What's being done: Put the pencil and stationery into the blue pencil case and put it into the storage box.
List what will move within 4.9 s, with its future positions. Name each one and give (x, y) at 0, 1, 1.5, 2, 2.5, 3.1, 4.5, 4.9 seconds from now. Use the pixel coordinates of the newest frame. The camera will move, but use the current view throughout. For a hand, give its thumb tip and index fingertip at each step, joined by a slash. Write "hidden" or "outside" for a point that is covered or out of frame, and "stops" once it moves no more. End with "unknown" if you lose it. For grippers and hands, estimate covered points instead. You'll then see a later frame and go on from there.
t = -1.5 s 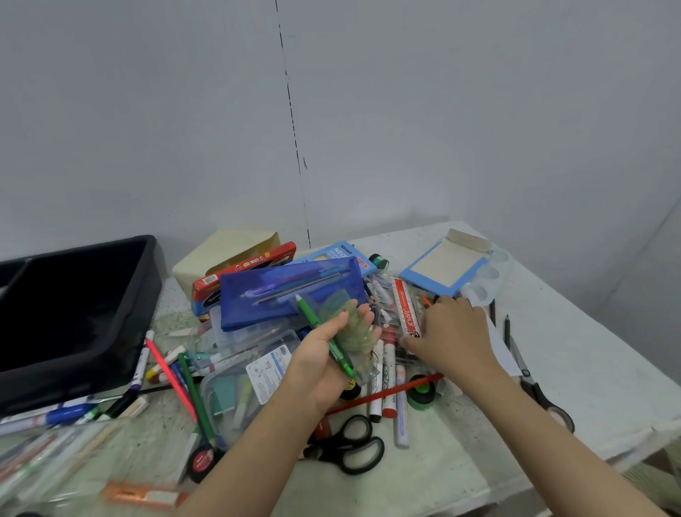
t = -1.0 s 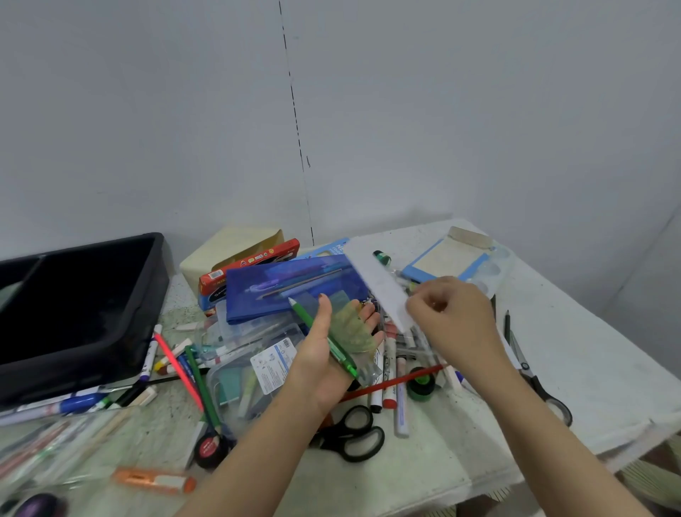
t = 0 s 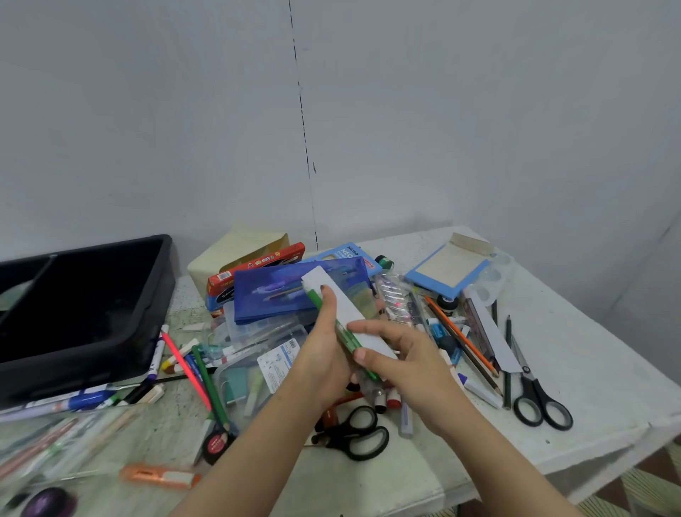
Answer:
blue mesh pencil case: (293, 291) (301, 282) (303, 279) (304, 281) (301, 284) (306, 285) (302, 282) (297, 278)
green pen: (343, 333) (340, 334) (317, 286) (308, 283) hidden hidden hidden hidden
translucent green protractor: (365, 307) (366, 311) (346, 282) hidden hidden hidden hidden hidden
flat white and red stationery pack: (351, 316) (346, 315) (331, 282) (305, 279) hidden hidden hidden hidden
left hand: (332, 284)/(382, 299) (265, 292)/(289, 272) (293, 313)/(301, 264) (299, 326)/(299, 261) (266, 316)/(276, 312) (291, 332)/(299, 299) (289, 301)/(289, 302) (277, 297)/(269, 295)
right hand: (356, 352)/(348, 328) (352, 355)/(343, 333) (311, 297)/(338, 274) (312, 295)/(306, 301) (370, 299)/(358, 295) (497, 360)/(480, 355) (352, 298)/(354, 264) (362, 269)/(358, 258)

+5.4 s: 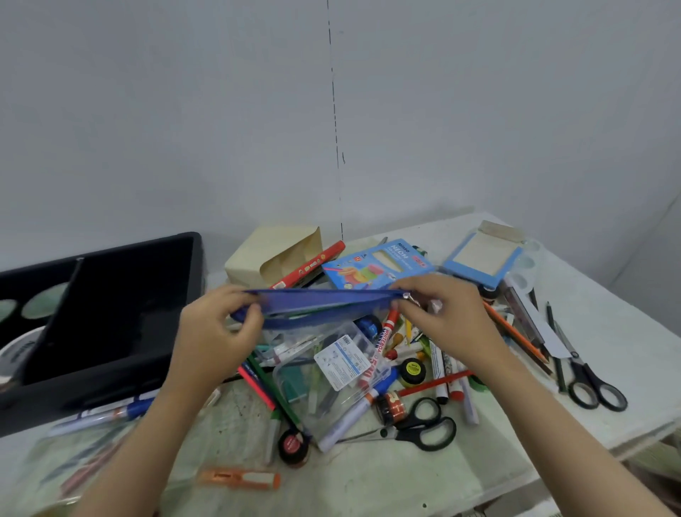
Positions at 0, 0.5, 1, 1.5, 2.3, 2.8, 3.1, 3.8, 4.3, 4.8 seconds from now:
blue mesh pencil case: (321, 306) (323, 350) (327, 351) (307, 356) stops
flat white and red g'soft pack: (539, 321) (539, 321) (539, 321) (539, 321) (549, 311) (526, 310) (467, 321) (444, 331) (470, 338) (447, 350)
clear stationery pack with red print: (524, 319) (524, 319) (524, 319) (524, 319) (524, 319) (524, 319) (524, 319) (436, 344) (463, 357) (444, 366)
small round black eraser: hidden hidden hidden hidden (502, 331) (502, 331) (502, 331) (502, 331) (503, 303) (471, 336)
left hand: (256, 302)/(268, 302) (261, 324)/(265, 332) (297, 329)/(298, 316) (427, 331)/(433, 315) (454, 323)/(467, 304) (533, 288)/(528, 286) (473, 303)/(481, 288) (458, 311)/(461, 295) (491, 317)/(488, 310) (469, 325)/(462, 315)
right hand: (394, 301)/(388, 285) (375, 310)/(377, 302) (406, 322)/(403, 310) (553, 323)/(546, 315) (556, 332)/(570, 329) (567, 329)/(573, 306) (542, 319)/(543, 298) (508, 313)/(495, 303) (502, 307)/(501, 297) (488, 322)/(482, 311)

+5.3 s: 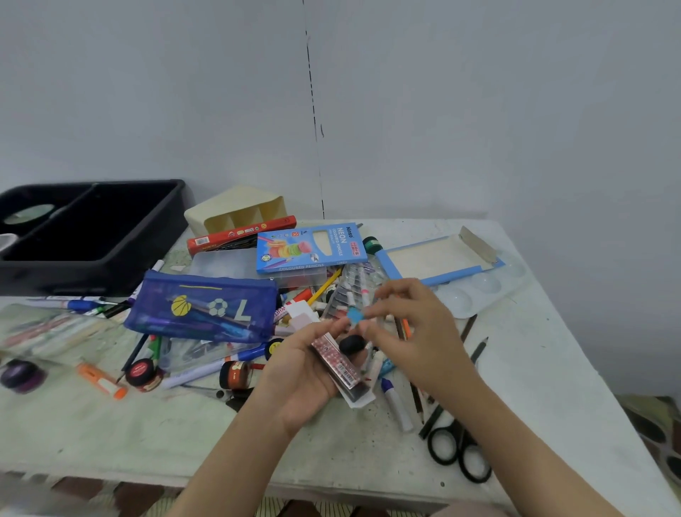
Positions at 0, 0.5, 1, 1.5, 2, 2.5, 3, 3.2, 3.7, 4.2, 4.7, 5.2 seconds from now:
blue mesh pencil case: (204, 307) (204, 307) (204, 307) (204, 307) (208, 309) (206, 317) (205, 323) (198, 334) (190, 327) (193, 322) (183, 319) (191, 318)
flat white and red g'soft pack: (322, 344) (305, 325) (327, 316) (357, 316) (334, 298) (267, 272) (153, 262) (139, 288) (137, 316) hidden hidden hidden
clear stationery pack with red print: (339, 366) (326, 356) (344, 331) (371, 294) (358, 282) (305, 260) (193, 244) (192, 278) hidden hidden hidden hidden
small round black eraser: (352, 344) (352, 341) (370, 342) hidden hidden hidden hidden hidden hidden hidden hidden hidden
small blue sharpener: (355, 316) (339, 331) (362, 332) hidden hidden hidden hidden hidden hidden hidden hidden hidden
left hand: (339, 324)/(359, 322) (335, 323)/(355, 317) (276, 298)/(358, 303) (307, 288)/(338, 285) (154, 270)/(159, 270) (148, 268)/(125, 288) (139, 297)/(153, 273) (133, 300)/(140, 277) (125, 307)/(132, 281) (128, 296)/(130, 279) (173, 316)/(211, 286) (207, 308)/(215, 302)
right hand: (356, 323)/(356, 317) (328, 340)/(322, 296) (334, 344)/(324, 310) (364, 311)/(368, 259) (338, 293)/(346, 253) (273, 269)/(274, 234) (165, 256)/(141, 216) (156, 288)/(127, 254) (159, 305)/(154, 289) (215, 334)/(213, 294) (221, 335)/(211, 284) (224, 333)/(251, 270)

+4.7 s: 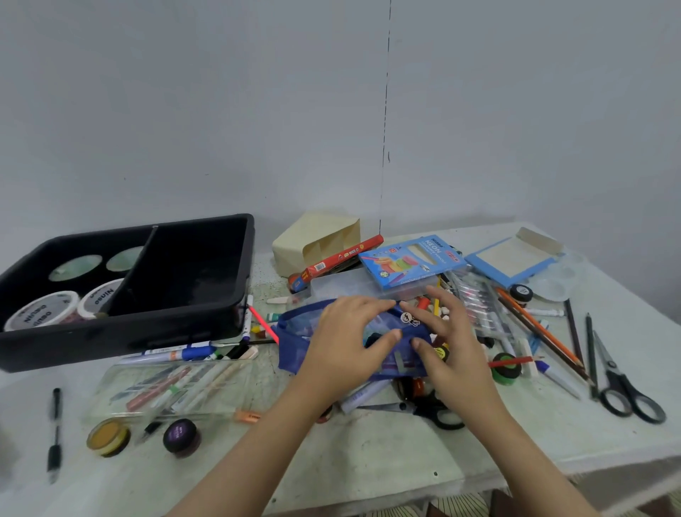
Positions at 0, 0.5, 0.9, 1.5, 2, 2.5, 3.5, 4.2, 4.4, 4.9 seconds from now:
blue mesh pencil case: (346, 341) (347, 340) (345, 346) (361, 354) (366, 355) (351, 340) (218, 258) (223, 265) (225, 267) (232, 262)
left hand: (404, 327)/(401, 299) (411, 319)/(413, 312) (404, 330)/(407, 322) (352, 324)/(362, 318) (258, 332)/(282, 323) (313, 343)/(329, 315) (144, 293)/(141, 270) (154, 287)/(138, 262) (155, 290)/(140, 267) (260, 299)/(269, 292)
right hand: (418, 344)/(419, 294) (417, 342)/(448, 277) (415, 348)/(433, 297) (425, 338)/(424, 304) (432, 332)/(434, 313) (404, 291)/(401, 277) (220, 243)/(221, 239) (221, 268)/(224, 263) (207, 265)/(229, 260) (321, 292)/(318, 280)

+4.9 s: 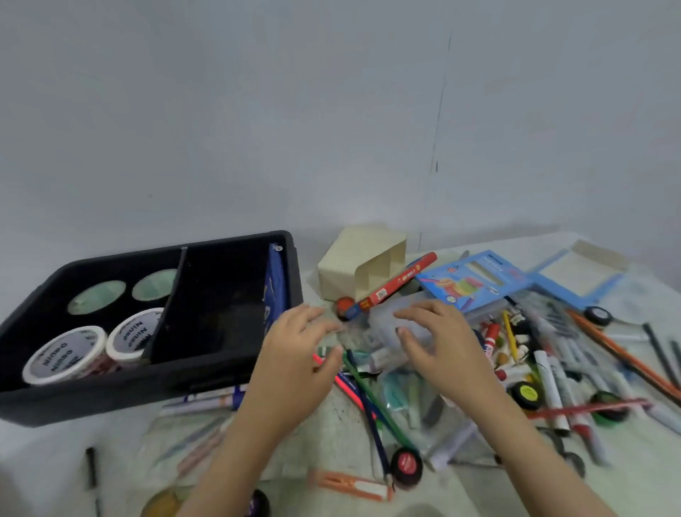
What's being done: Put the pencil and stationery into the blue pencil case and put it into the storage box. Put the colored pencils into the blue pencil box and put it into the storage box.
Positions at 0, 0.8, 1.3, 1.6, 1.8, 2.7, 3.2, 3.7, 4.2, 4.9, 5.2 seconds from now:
open blue cardboard pencil box: (580, 273) (561, 270) (550, 262) (548, 320) (560, 350) (556, 501) (565, 509) (562, 495) (559, 500) (521, 445) (521, 450)
red colored pencil: (585, 408) (585, 408) (585, 408) (585, 408) (585, 408) (585, 408) (585, 408) (585, 408) (585, 408) (585, 408) (578, 446)
left hand: (339, 344)/(338, 330) (472, 348)/(436, 312) (563, 307)/(561, 282) (560, 345)/(569, 325) (576, 377)/(589, 355) (531, 516)/(548, 486) outside/(559, 484) outside/(551, 462) outside/(544, 460) (579, 509)/(503, 407) (575, 506)/(519, 424)
right hand: (398, 328)/(390, 312) (585, 295)/(589, 277) (616, 296)/(610, 270) (629, 328)/(618, 303) (667, 321)/(652, 307) outside outside (679, 505)/(632, 436) outside/(637, 431) (631, 440)/(580, 374) (596, 429)/(581, 412)

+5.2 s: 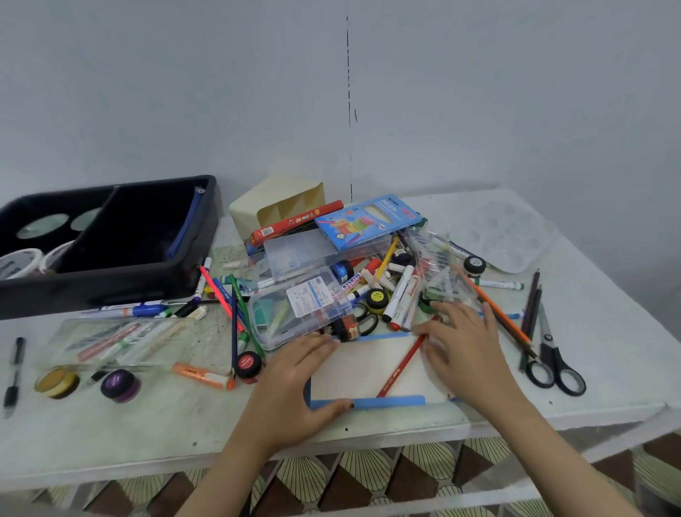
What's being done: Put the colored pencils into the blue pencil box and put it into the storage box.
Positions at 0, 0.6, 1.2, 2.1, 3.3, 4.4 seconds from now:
open blue cardboard pencil box: (372, 370) (382, 381) stops
red colored pencil: (403, 364) (404, 313) (397, 266) (443, 254) (453, 257) (450, 273)
brown colored pencil: (504, 324) (498, 306) (494, 294) (461, 234) (459, 258) (459, 272)
orange colored pencil: (499, 312) (499, 312) (499, 312) (488, 294) (475, 254) (473, 272)
dark brown colored pencil: (530, 307) (530, 307) (530, 307) (530, 307) (524, 312) (468, 270)
left hand: (355, 396)/(342, 338) (410, 322)/(428, 296) (411, 267)/(432, 261) (463, 256)/(479, 250) (475, 266)/(495, 257) (476, 276)/(490, 277)
right hand: (426, 353)/(415, 338) (427, 293)/(412, 276) (512, 302)/(517, 315) (502, 321)/(520, 319) (532, 293)/(552, 296) (488, 248)/(488, 231)

